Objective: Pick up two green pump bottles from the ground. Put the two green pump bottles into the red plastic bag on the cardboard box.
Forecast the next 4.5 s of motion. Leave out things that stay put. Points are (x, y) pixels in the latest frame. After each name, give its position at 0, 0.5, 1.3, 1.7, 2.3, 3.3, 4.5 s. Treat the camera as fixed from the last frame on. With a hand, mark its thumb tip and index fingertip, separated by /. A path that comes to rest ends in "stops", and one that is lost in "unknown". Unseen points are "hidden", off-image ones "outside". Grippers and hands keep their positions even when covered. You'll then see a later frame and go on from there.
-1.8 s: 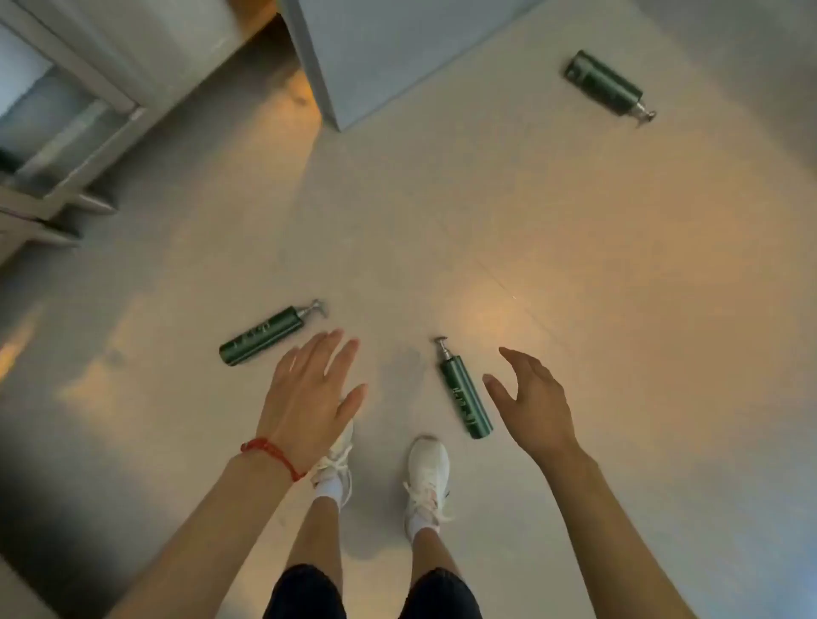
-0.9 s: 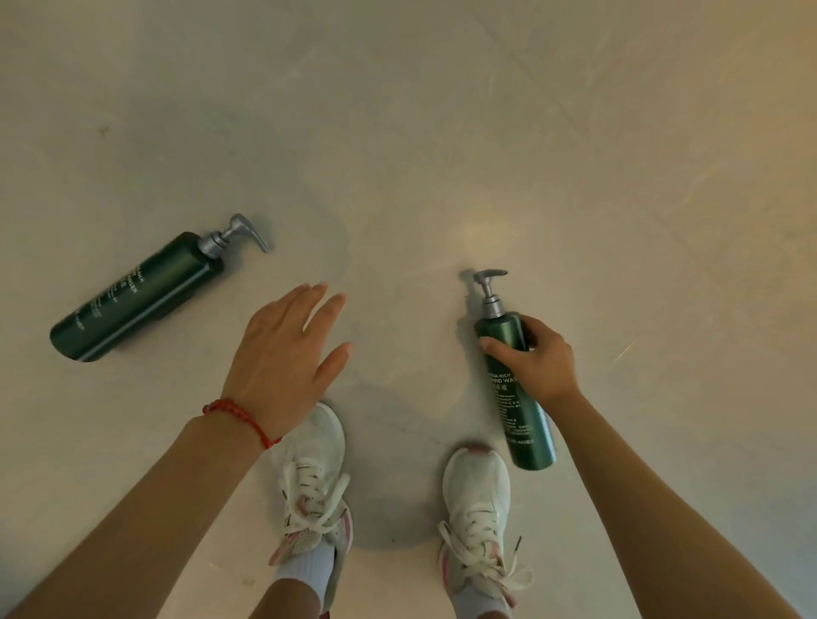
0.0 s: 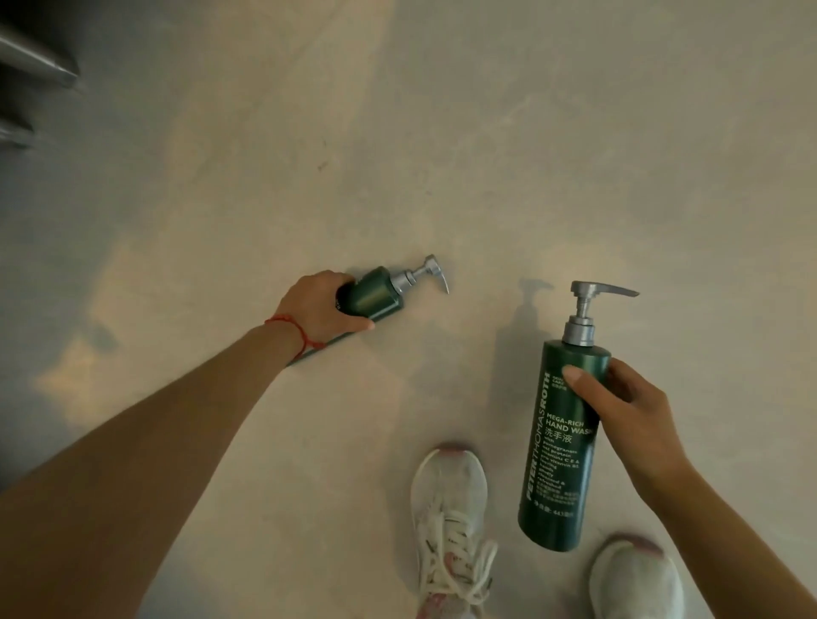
green pump bottle: (563, 434) (762, 513) hidden hidden hidden hidden hidden
green pump bottle: (351, 304) (383, 392) hidden hidden hidden hidden hidden
left hand: (373, 323)/(357, 286) (417, 335)/(397, 307) unknown
right hand: (571, 372)/(567, 363) (802, 362)/(748, 343) unknown

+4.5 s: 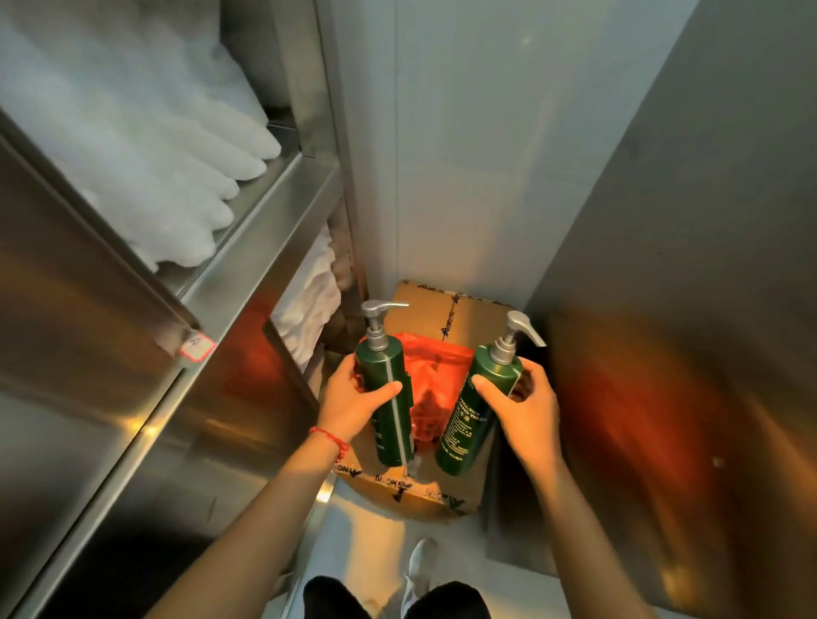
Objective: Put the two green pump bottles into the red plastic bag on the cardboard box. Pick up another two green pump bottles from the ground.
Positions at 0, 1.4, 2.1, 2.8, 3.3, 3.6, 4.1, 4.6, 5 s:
green pump bottle: (476, 406) (462, 359) (457, 360) (460, 364) (460, 364) (460, 364) hidden hidden hidden
green pump bottle: (388, 396) (420, 351) (423, 350) (429, 356) (429, 356) (429, 356) hidden hidden hidden
left hand: (398, 389)/(380, 357) (429, 365)/(421, 333) (426, 363)/(415, 333) (400, 411)/(386, 383) (334, 591)/(302, 553) outside outside unknown
right hand: (470, 383)/(499, 357) (446, 368)/(466, 341) (448, 369)/(471, 342) (461, 407)/(478, 374) (438, 528)/(438, 470) outside outside unknown

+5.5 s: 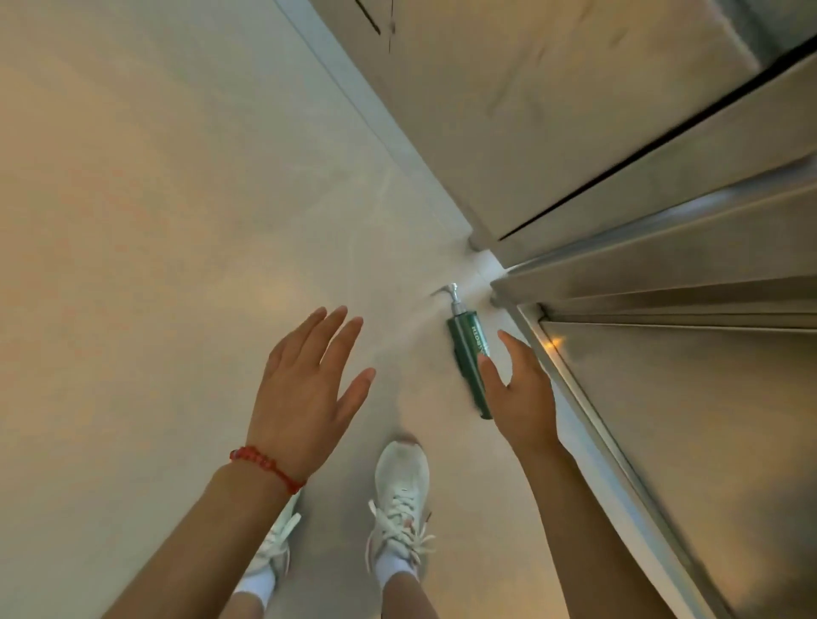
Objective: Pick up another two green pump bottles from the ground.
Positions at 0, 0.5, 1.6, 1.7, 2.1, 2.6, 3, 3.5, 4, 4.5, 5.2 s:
green pump bottle: (471, 359) (478, 365) outside hidden hidden hidden outside outside outside outside hidden
left hand: (375, 364)/(354, 329) (358, 358)/(349, 338) unknown
right hand: (481, 357)/(493, 332) (445, 325)/(464, 320) unknown

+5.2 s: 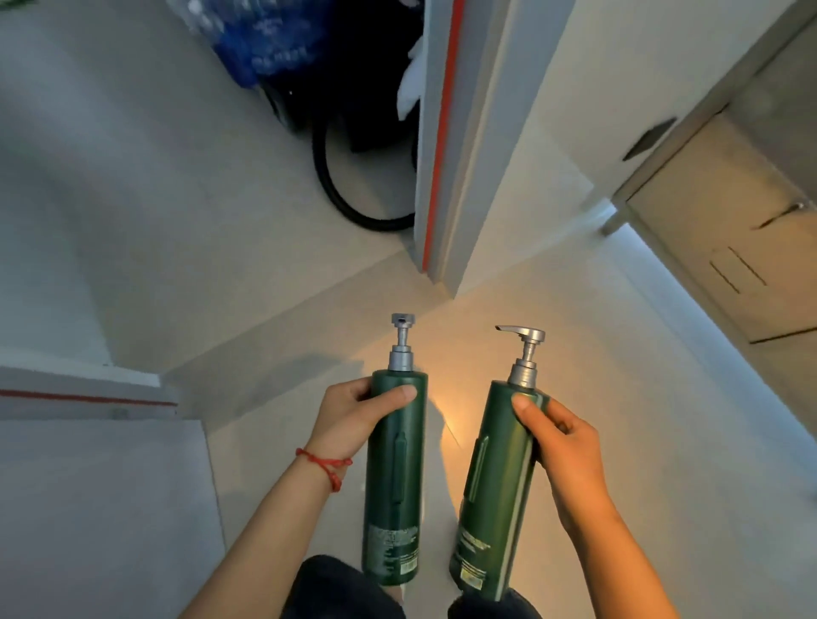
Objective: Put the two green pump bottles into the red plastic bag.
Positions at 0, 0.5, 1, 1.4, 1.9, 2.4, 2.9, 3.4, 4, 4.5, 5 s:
green pump bottle: (497, 479) outside outside outside hidden hidden hidden hidden hidden hidden hidden
green pump bottle: (396, 466) outside outside hidden hidden hidden hidden hidden hidden hidden hidden
left hand: (414, 392)/(411, 387) (781, 541)/(781, 539) outside unknown
right hand: (517, 402)/(505, 391) outside outside unknown

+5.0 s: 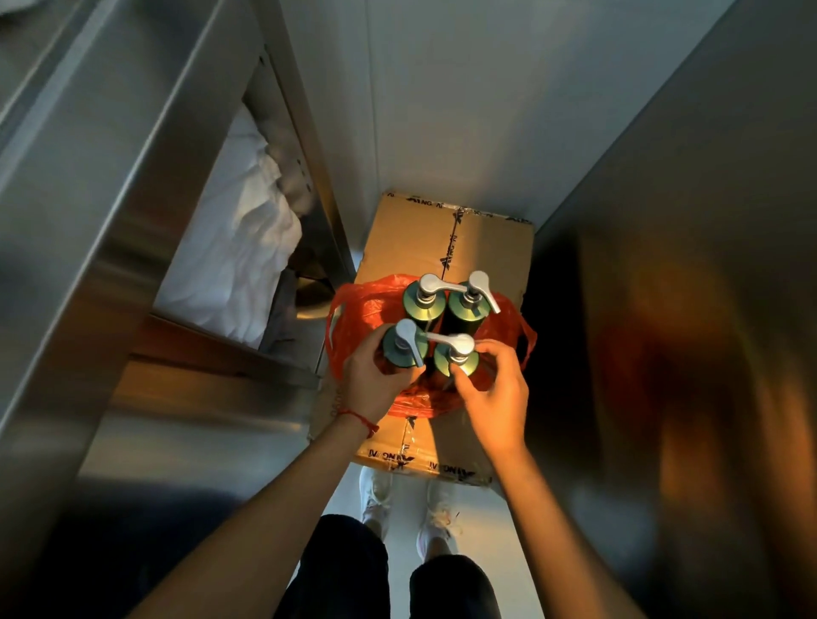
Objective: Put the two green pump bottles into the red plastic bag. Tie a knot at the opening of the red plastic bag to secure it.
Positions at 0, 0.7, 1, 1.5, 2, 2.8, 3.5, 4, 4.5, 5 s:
green pump bottle: (403, 348) (411, 367) (419, 351) stops
red plastic bag: (424, 345) (424, 345) (424, 345) (424, 345) (428, 346) (454, 341) (449, 346) stops
left hand: (421, 365)/(402, 326) (419, 381)/(397, 337) (375, 384)/(361, 342) (334, 323)/(325, 311) (344, 323)/(345, 321) (380, 291)/(380, 272) (466, 264)/(474, 245) (459, 267)/(463, 261) (469, 281)/(483, 278) (476, 264)/(483, 269)
right hand: (455, 367)/(473, 347) (465, 386)/(481, 364) (506, 388)/(520, 368) (518, 351)/(534, 344) (526, 354)/(519, 356) (579, 302)/(568, 318) (498, 269)/(488, 264) (484, 283)/(483, 264) (469, 276)/(492, 256) (477, 270)/(481, 262)

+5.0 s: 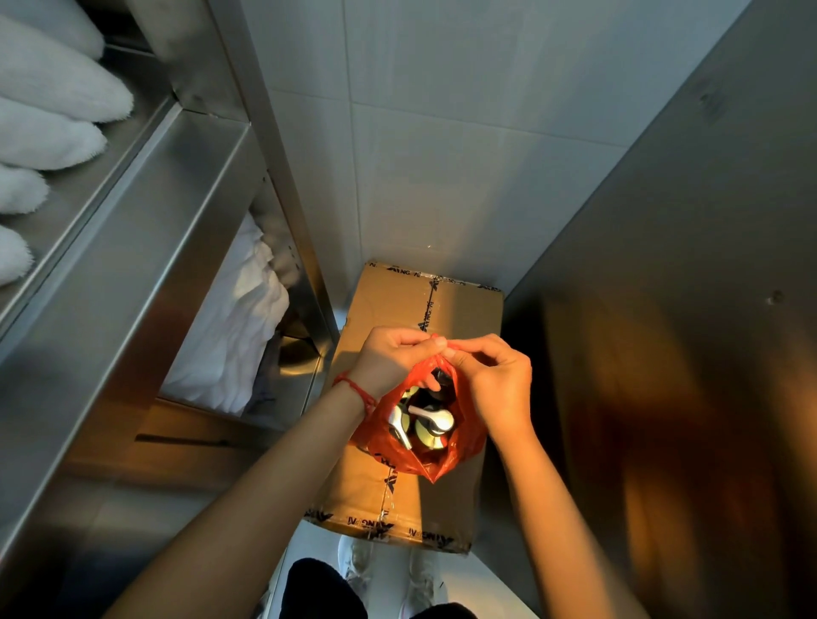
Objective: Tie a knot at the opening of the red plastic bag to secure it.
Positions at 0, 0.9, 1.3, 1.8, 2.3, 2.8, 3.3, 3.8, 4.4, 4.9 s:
red plastic bag: (421, 417) (413, 415) (416, 412) (414, 404) (414, 398) (414, 402) (417, 401) (423, 394) (419, 392) (413, 389)
left hand: (443, 342)/(449, 347) (424, 330)/(428, 342) (416, 330)/(420, 340) (413, 329)/(416, 345) (345, 365)/(349, 365) (339, 373)/(352, 377) (350, 332)/(357, 335) (426, 317)/(434, 307) (424, 306)/(433, 306) (421, 297)/(430, 288)
right hand: (444, 348)/(447, 341) (414, 376)/(420, 355) (433, 359)/(429, 377) (444, 337)/(438, 346) (497, 374)/(493, 371) (499, 380)/(497, 381) (503, 342)/(496, 349) (436, 315)/(436, 304) (430, 315)/(425, 300) (406, 334)/(395, 336)

